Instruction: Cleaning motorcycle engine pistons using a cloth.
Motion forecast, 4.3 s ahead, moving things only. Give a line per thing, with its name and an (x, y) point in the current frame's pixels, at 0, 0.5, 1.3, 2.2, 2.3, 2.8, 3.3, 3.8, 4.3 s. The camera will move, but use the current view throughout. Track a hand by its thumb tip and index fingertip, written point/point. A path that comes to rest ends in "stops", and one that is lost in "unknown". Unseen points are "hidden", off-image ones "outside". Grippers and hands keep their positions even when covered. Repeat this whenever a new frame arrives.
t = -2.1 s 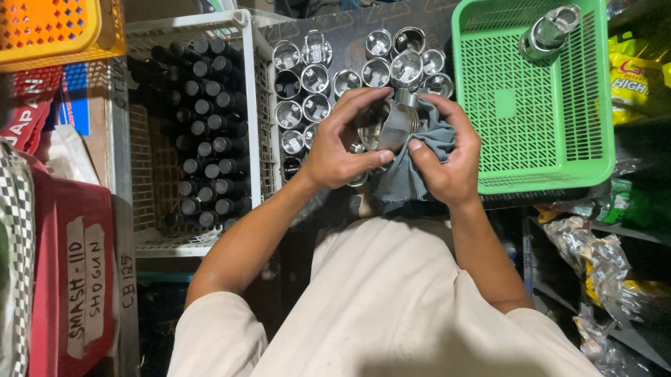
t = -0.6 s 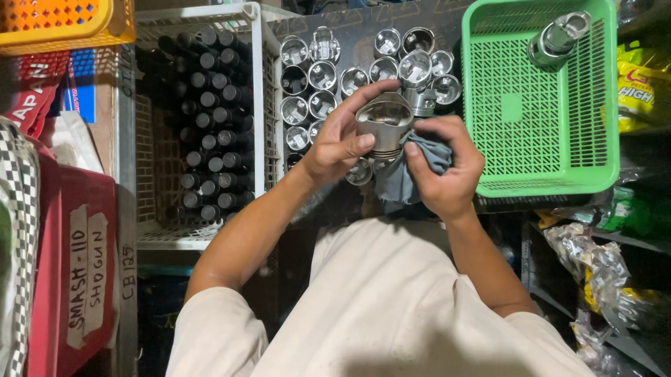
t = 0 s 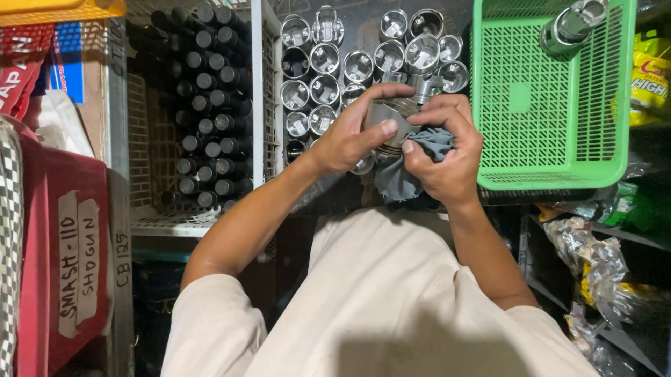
left hand: (394, 130)/(410, 90) (400, 125)/(411, 88) (397, 124)/(409, 93) (386, 107)/(406, 84) (388, 108)/(404, 82) (399, 121)/(412, 86) (403, 126)/(411, 87) (401, 121)/(408, 82) (395, 114)/(408, 82)
right hand: (400, 143)/(411, 121) (401, 140)/(411, 121) (399, 141)/(409, 129) (403, 140)/(408, 130) (403, 136)/(412, 128) (406, 147)/(415, 139) (410, 140)/(421, 135) (414, 140)/(422, 133) (410, 143)/(416, 133)

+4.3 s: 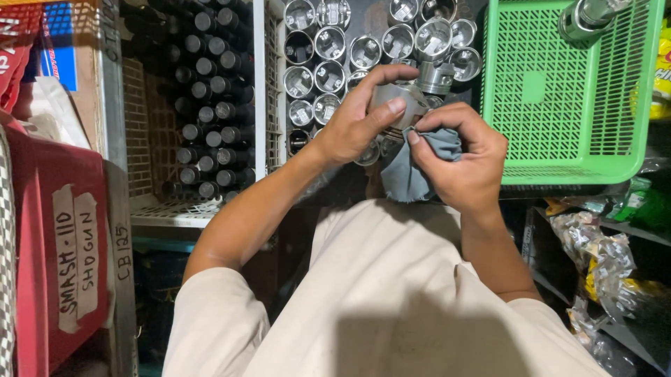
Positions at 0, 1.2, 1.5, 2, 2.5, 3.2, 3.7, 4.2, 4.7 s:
silver metal piston: (398, 110) (405, 120) (400, 112) (394, 111) (385, 98) (382, 95) (390, 112) (395, 101) (403, 110)
grey-blue cloth: (419, 161) (436, 160) (433, 156) (436, 148) (412, 151) (413, 147) (429, 164) (428, 161) (438, 134)
left hand: (400, 107)/(414, 74) (410, 119)/(430, 92) (388, 96)/(418, 71) (388, 111)/(417, 63) (381, 104)/(402, 48) (394, 117)/(393, 46) (405, 157)/(403, 72) (392, 137)/(392, 60) (416, 141)/(416, 69)
right hand: (414, 138)/(421, 128) (431, 125)/(438, 119) (439, 125)/(448, 120) (447, 117)/(463, 112) (409, 151)/(407, 109) (405, 152)/(410, 106) (445, 140)/(416, 113) (421, 142)/(410, 111) (441, 114)/(424, 91)

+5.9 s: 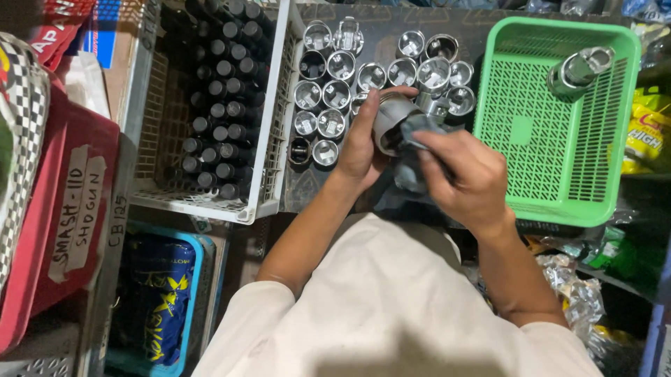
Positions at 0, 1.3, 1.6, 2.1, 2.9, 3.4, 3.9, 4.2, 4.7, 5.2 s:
silver metal piston: (397, 123) (401, 130) (397, 130) (400, 123) (407, 127) (383, 116) (406, 120) (412, 125) (405, 133) (389, 122)
grey-blue cloth: (413, 162) (401, 179) (402, 183) (417, 165) (410, 177) (427, 168) (462, 159) (437, 170) (409, 181) (418, 186)
left hand: (375, 93)/(417, 91) (400, 111)/(414, 103) (390, 105)/(412, 100) (384, 100)/(414, 81) (404, 105)/(412, 90) (359, 83)/(402, 76) (382, 96)/(412, 73) (404, 113)/(413, 82) (424, 128)/(422, 110) (368, 93)/(392, 88)
right hand: (421, 154)/(416, 134) (397, 177)/(412, 168) (406, 179)/(408, 156) (417, 170)/(413, 133) (404, 172)/(408, 151) (440, 159)/(445, 140) (487, 151)/(497, 127) (457, 161)/(462, 138) (412, 166)/(420, 148) (437, 177)/(434, 152)

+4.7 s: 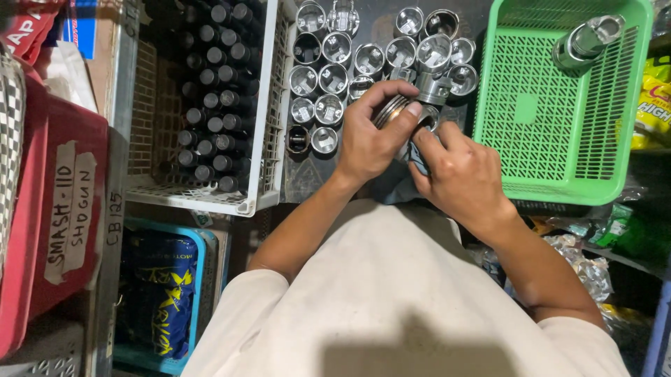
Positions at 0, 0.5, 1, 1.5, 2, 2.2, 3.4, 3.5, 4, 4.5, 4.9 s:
silver metal piston: (402, 119) (385, 109) (389, 118) (393, 122) (406, 118) (405, 120) (407, 108) (411, 107) (410, 107) (407, 101) (403, 102)
grey-blue cloth: (407, 170) (416, 174) (406, 158) (404, 171) (442, 155) (416, 147) (422, 132) (411, 137) (402, 164) (398, 167) (398, 175)
left hand: (421, 114)/(418, 94) (361, 78)/(387, 72) (389, 92)/(398, 88) (401, 98)/(405, 97) (390, 87)/(407, 73) (385, 87)/(410, 73) (382, 89)/(413, 79) (394, 96)/(418, 73) (399, 101)/(414, 71) (402, 103)/(405, 64) (397, 103)/(402, 66)
right hand: (409, 154)/(418, 135) (436, 165)/(432, 139) (418, 138)/(407, 111) (414, 157)/(403, 130) (464, 140)/(477, 126) (424, 151)/(421, 127) (426, 144)/(425, 117) (415, 149)/(412, 115) (414, 166)/(405, 132) (402, 175)/(394, 137) (402, 180)/(392, 136)

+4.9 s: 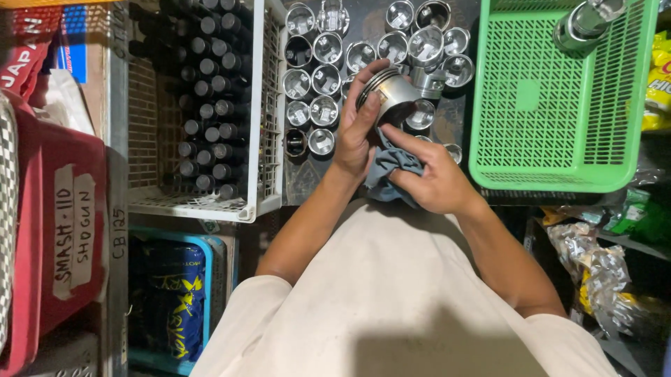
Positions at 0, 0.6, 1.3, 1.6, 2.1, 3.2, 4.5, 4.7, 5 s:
silver metal piston: (389, 97) (384, 96) (393, 95) (400, 102) (396, 101) (404, 112) (400, 116) (393, 113) (390, 108)
grey-blue cloth: (392, 171) (390, 161) (397, 156) (410, 154) (417, 138) (388, 169) (398, 164) (421, 158) (388, 165)
left hand: (381, 99)/(386, 61) (376, 91)/(382, 65) (374, 87)/(389, 70) (381, 95)/(403, 62) (371, 91)/(391, 62) (379, 94)/(402, 74) (370, 88)/(402, 77) (368, 87)/(399, 74) (370, 89)/(396, 67)
right hand: (396, 175)/(383, 132) (404, 167)/(390, 119) (401, 171)/(391, 125) (419, 157)/(407, 124) (424, 136)/(417, 99) (390, 179)/(384, 128) (412, 174)/(393, 141) (418, 169)/(425, 111) (393, 174)/(391, 137)

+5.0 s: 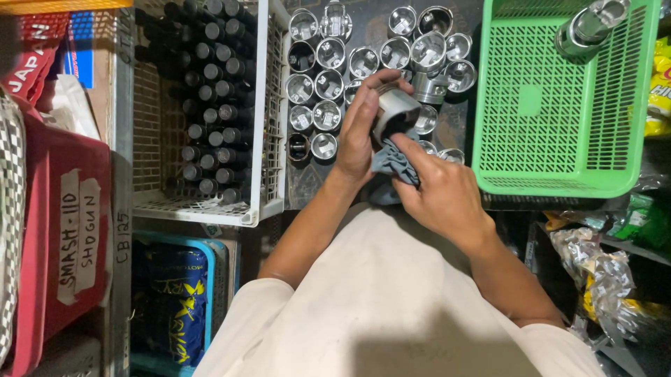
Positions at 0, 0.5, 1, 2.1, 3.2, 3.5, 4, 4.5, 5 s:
silver metal piston: (394, 112) (396, 119) (399, 117) (399, 117) (382, 119) (398, 120) (397, 122) (384, 122) (398, 118)
grey-blue cloth: (392, 169) (395, 175) (396, 176) (400, 180) (419, 176) (397, 170) (394, 175) (423, 170) (396, 172)
left hand: (375, 93)/(400, 72) (386, 99)/(402, 82) (389, 102)/(405, 84) (384, 105)/(410, 88) (362, 94)/(385, 83) (383, 102)/(402, 87) (390, 111)/(402, 95) (365, 100)/(386, 84) (387, 104)/(401, 84)
right hand: (397, 178)/(396, 141) (409, 175)/(399, 144) (398, 171)/(388, 167) (396, 182)/(388, 171) (429, 168)/(415, 148) (415, 172)/(404, 142) (411, 180)/(405, 169) (438, 161)/(424, 134) (413, 179)/(399, 150)

